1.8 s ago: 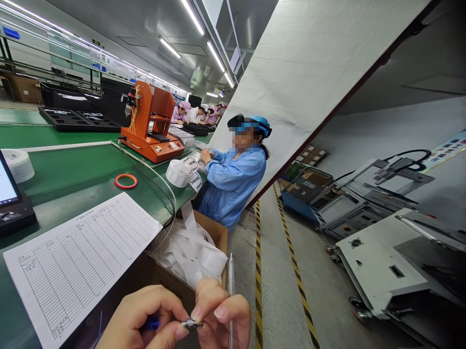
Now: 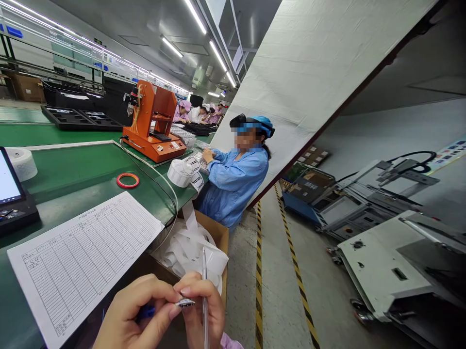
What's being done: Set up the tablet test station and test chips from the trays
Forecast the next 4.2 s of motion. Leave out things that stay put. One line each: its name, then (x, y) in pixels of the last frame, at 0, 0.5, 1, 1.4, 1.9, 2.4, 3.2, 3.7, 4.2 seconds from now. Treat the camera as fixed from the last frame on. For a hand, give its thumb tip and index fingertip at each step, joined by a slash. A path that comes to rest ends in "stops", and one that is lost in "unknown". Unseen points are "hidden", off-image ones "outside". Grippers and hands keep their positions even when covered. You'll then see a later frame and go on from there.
small metal chip module with white label: (185, 302) (178, 294) (266, 253) (259, 249) (245, 254) (235, 255) hidden hidden (162, 286)
clear ballpoint pen with blue end: (205, 301) (209, 303) (281, 300) (271, 301) (258, 304) (252, 303) (249, 302) (246, 302) (202, 297)
blue pen cap: (147, 312) (147, 304) (150, 305) (153, 308) (153, 313) (154, 317) (154, 319) (149, 313) (143, 307)
left hand: (174, 305)/(177, 308) (174, 293)/(176, 295) (174, 289)/(176, 286) (178, 294)/(176, 302) (177, 301)/(176, 308) (183, 303)/(177, 313) (185, 308)/(180, 314) unknown
right hand: (183, 304)/(182, 295) (187, 301)/(188, 300) (270, 269)/(278, 276) (261, 265)/(268, 271) (242, 263)/(250, 268) (235, 265)/(245, 270) (263, 316)/(223, 289) (244, 342)/(227, 323) (174, 286)/(173, 289)

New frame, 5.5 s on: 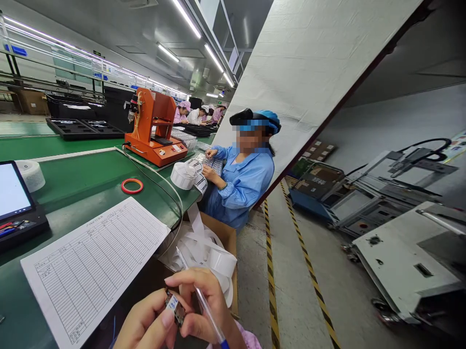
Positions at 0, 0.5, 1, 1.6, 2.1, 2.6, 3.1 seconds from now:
small metal chip module with white label: (175, 306) (177, 309) (172, 307) (154, 245) (148, 224) (149, 218) (156, 218)
clear ballpoint pen with blue end: (203, 302) (205, 304) (202, 300) (145, 215) (154, 220) (150, 219) (162, 216)
right hand: outside/(167, 283) outside/(167, 283) (175, 340)/(160, 282) (139, 202)/(142, 206) (148, 227)/(151, 218) (144, 229)/(147, 216) (155, 221)/(156, 211)

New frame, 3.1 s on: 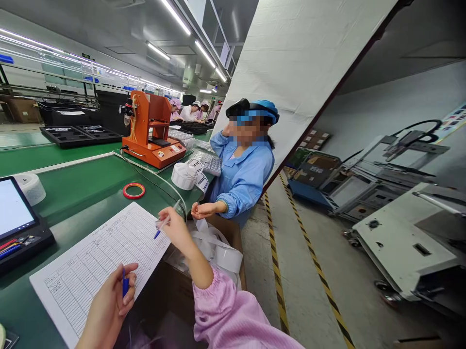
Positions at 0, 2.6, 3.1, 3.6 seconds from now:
clear ballpoint pen with blue end: (166, 220) (112, 334) (212, 305) hidden
blue pen cap: (125, 285) hidden (115, 271) (133, 281)
right hand: (160, 225)/(160, 216) outside/(36, 292) (197, 281)/(196, 272) unknown

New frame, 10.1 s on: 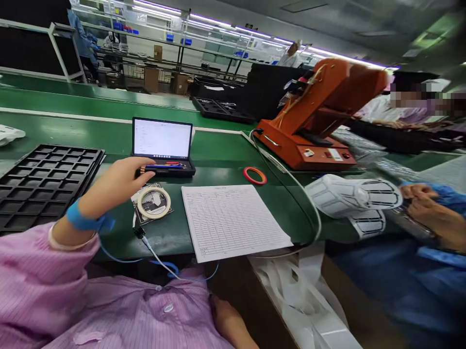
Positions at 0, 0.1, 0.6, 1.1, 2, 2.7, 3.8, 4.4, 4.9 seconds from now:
small dark chip module with gold connector: hidden hidden hidden hidden (332, 270) outside outside outside hidden
left hand: (153, 172)/(156, 164) (169, 168)/(170, 164) (180, 162)/(184, 164) (198, 164)/(197, 163) (245, 269)/(249, 259) (227, 256)/(229, 247) (228, 257)/(232, 243) stops

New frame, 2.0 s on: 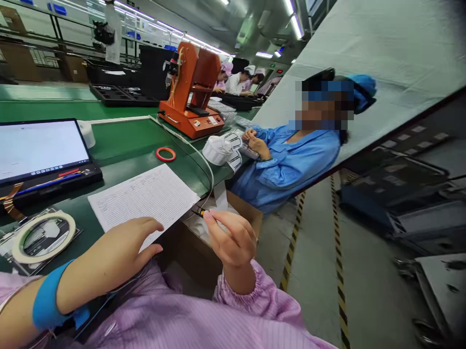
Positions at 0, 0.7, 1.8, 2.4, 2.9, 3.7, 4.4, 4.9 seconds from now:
small dark chip module with gold connector: (199, 210) (287, 162) (271, 173) (264, 174) hidden hidden hidden hidden
left hand: (153, 246)/(160, 232) (153, 237)/(155, 227) (155, 237)/(157, 222) stops
right hand: (209, 219)/(200, 219) (285, 165)/(287, 167) (277, 168)/(278, 170) (264, 175)/(264, 177) (257, 175)/(257, 179) (165, 192)/(168, 183) unknown

